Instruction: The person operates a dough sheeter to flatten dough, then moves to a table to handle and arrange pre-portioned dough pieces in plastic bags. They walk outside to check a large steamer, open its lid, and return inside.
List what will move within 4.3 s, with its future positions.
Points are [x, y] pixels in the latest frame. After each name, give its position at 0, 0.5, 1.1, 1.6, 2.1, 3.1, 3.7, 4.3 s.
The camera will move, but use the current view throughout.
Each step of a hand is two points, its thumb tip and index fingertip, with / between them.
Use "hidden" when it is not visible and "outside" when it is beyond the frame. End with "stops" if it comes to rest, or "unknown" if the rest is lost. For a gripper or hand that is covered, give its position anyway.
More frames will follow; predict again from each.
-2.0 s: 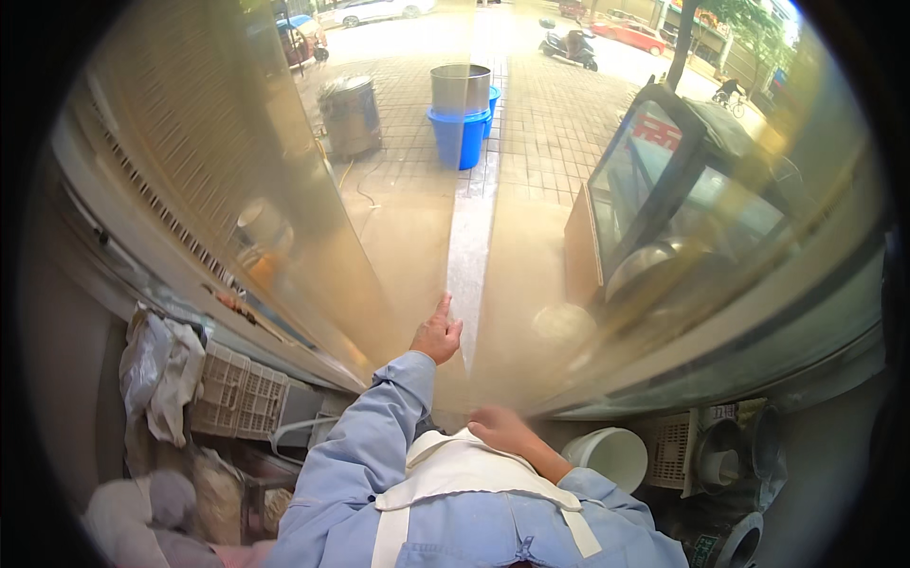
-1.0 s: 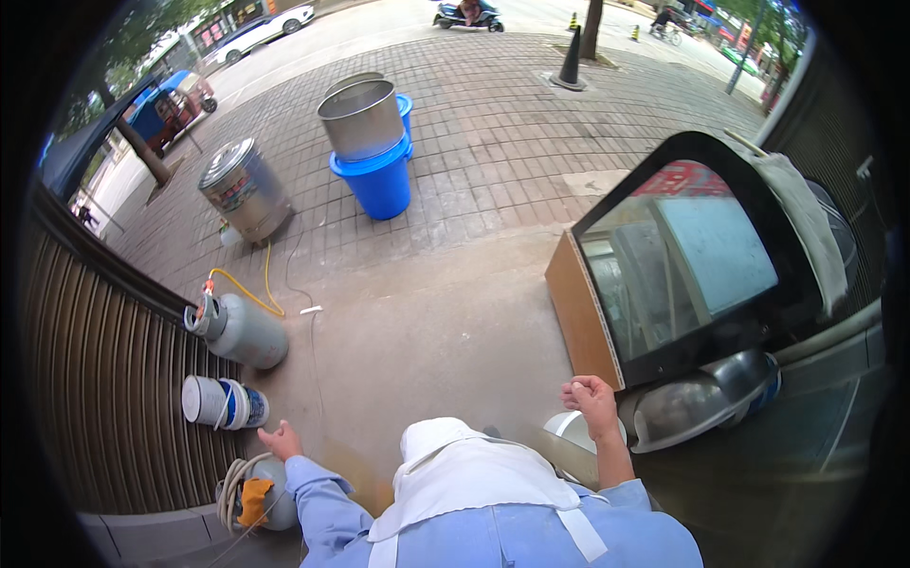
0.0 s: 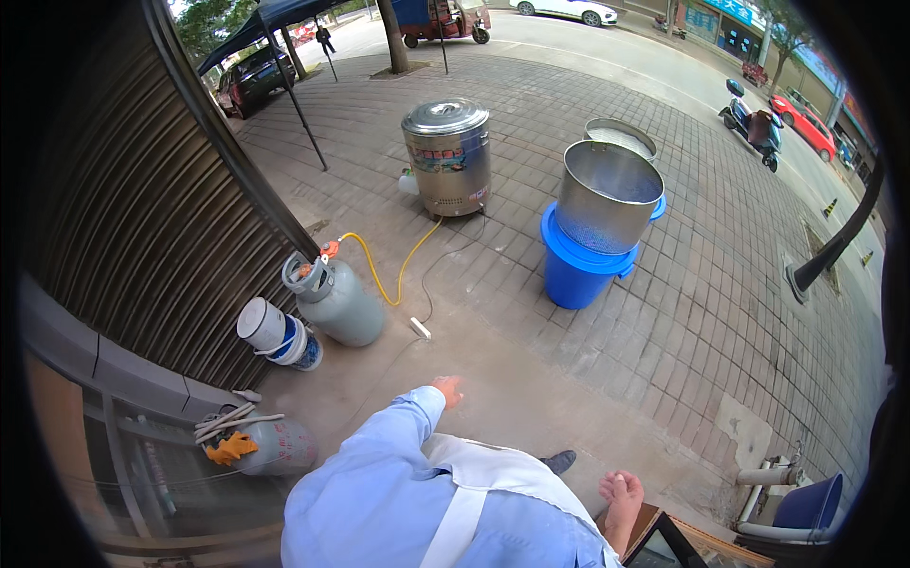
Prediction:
left hand: [462, 397]/[458, 382] [487, 404]/[479, 408] [601, 303]/[596, 302] [654, 262]/[647, 263] [697, 226]/[692, 226] [737, 203]/[736, 203] [746, 184]/[744, 184] [764, 187]/[762, 187]
right hand: [620, 477]/[618, 474] [717, 398]/[713, 396] [686, 454]/[683, 460] [761, 345]/[760, 349] [770, 335]/[768, 338] [798, 265]/[797, 269] [793, 254]/[793, 256] [800, 256]/[799, 256]

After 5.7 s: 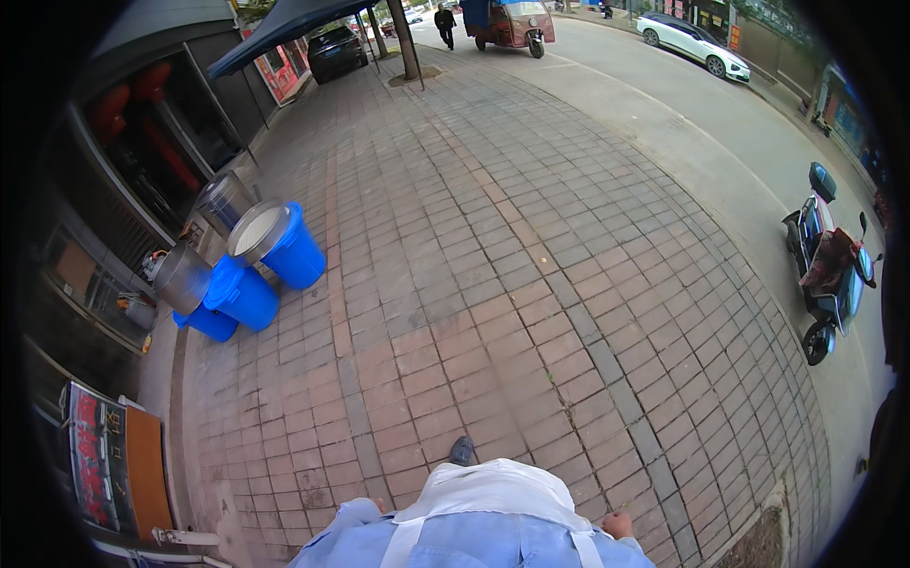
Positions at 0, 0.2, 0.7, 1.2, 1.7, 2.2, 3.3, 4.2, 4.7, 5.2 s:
left hand: [381, 513]/[378, 513] [379, 518]/[376, 519] [374, 515]/[371, 517] [380, 518]/[378, 520] [392, 526]/[391, 529] [386, 532]/[386, 535] [378, 533]/[379, 537] [309, 394]/[310, 398] [290, 355]/[289, 358] [306, 305]/[306, 308]
right hand: [606, 518]/[603, 521] [610, 515]/[607, 517] [594, 506]/[594, 510] [597, 490]/[596, 492] [593, 471]/[593, 474] [603, 484]/[603, 488] [527, 416]/[530, 422] [466, 302]/[470, 306] [432, 297]/[435, 303] [460, 247]/[462, 251]

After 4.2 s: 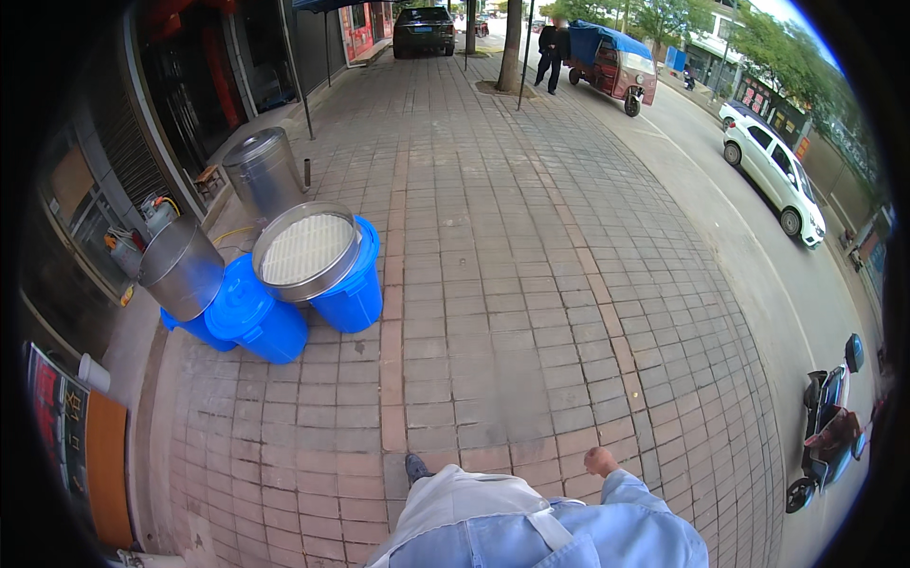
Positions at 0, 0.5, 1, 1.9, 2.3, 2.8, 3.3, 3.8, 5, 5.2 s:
left hand: [371, 532]/[373, 537] [341, 469]/[341, 475] [372, 407]/[374, 413] [371, 304]/[371, 307] [378, 275]/[380, 278] [359, 252]/[360, 254] [367, 274]/[368, 276] [386, 265]/[387, 269] [322, 272]/[324, 280] [303, 265]/[305, 274]
right hand: [587, 463]/[587, 467] [560, 458]/[559, 463] [583, 380]/[583, 386] [547, 314]/[551, 317] [539, 245]/[540, 250] [515, 245]/[518, 246] [483, 197]/[485, 197] [430, 163]/[431, 164] [263, 147]/[262, 143] [259, 153]/[257, 151]

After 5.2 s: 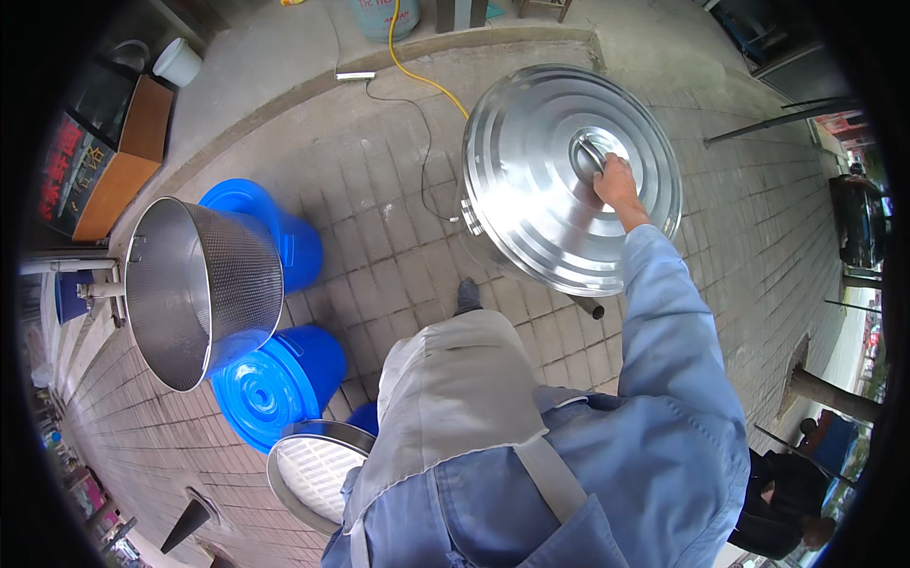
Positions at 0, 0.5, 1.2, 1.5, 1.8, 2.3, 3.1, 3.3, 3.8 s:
round stainless steel steamer lid: [574, 176] [583, 178] [694, 179] [626, 181] [590, 182] [574, 173] [594, 143] stops
left hand: [357, 438]/[352, 437] [357, 440]/[351, 440] [359, 431]/[352, 432] [364, 442]/[356, 443] [367, 450]/[359, 451] [363, 433]/[351, 438] [328, 287]/[318, 280] [326, 224]/[319, 214] [272, 199]/[269, 201]
right hand: [600, 174]/[609, 159] [616, 165]/[620, 164] [728, 177]/[733, 176] [658, 179]/[661, 176] [621, 176]/[624, 173] [588, 157]/[598, 142] [553, 135]/[568, 117] [570, 141]/[578, 129] [478, 60]/[486, 64]

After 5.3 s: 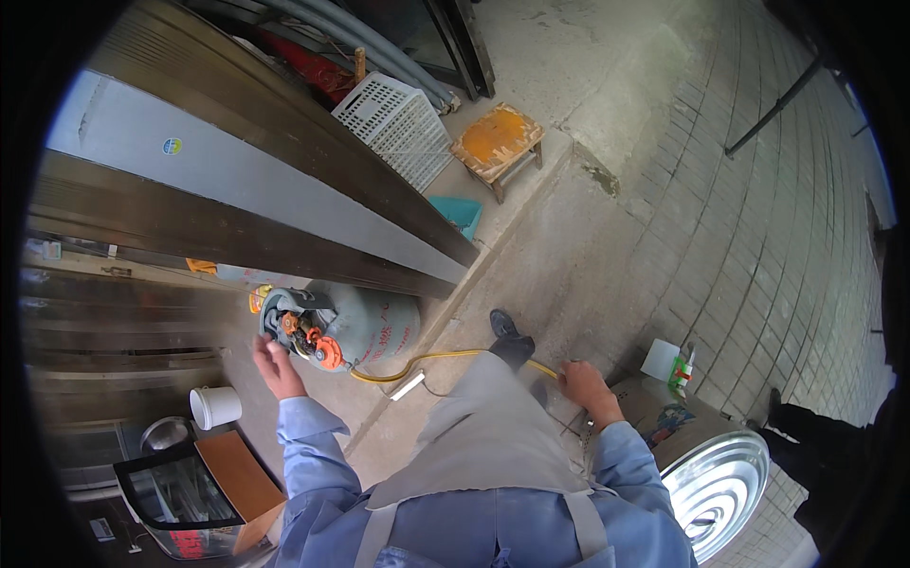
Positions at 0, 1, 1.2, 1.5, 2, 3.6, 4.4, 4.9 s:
white plastic crate: [394, 131] [394, 131] [394, 131] [394, 131] [385, 135] [505, 104] [576, 283] [618, 290]
left hand: [270, 342]/[258, 335] [210, 74]/[149, 75] [197, 95]/[143, 77] [171, 124]/[125, 107] [163, 95]/[128, 102] [745, 516]/outside [837, 236]/[852, 244] [801, 155]/[821, 158]
right hand: [562, 377]/[566, 374] [466, 108]/[456, 106] [432, 98]/[421, 95] [389, 114]/[379, 111] [363, 117]/[360, 113] [427, 46]/[429, 34] [584, 291]/[563, 284] [630, 307]/[622, 309]

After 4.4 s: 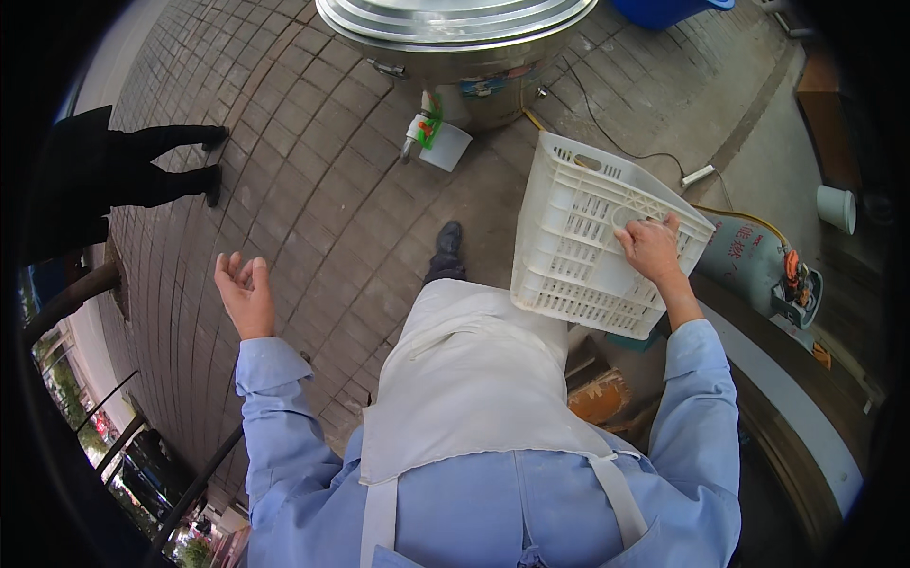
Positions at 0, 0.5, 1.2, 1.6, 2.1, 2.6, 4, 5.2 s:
round stainless steel steamer lid: [455, 17] [455, 17] [455, 17] [455, 17] [455, 17] [455, 17] [455, 6] [394, 14]
white plastic crate: [604, 239] [521, 221] [527, 208] stops
left hand: [257, 262]/[224, 254] [278, 357]/[245, 354] [431, 275]/[393, 243] [467, 264]/[430, 236] [524, 218]/[486, 204] [546, 233]/[512, 243] outside/[423, 7] outside/[349, 5]
right hand: [621, 231]/[633, 242] [518, 204]/[525, 203] [652, 295]/[662, 279] [709, 326]/[710, 317] [729, 242]/[727, 236] [730, 150]/[726, 148] [760, 158]/[760, 166] [734, 138]/[733, 144]

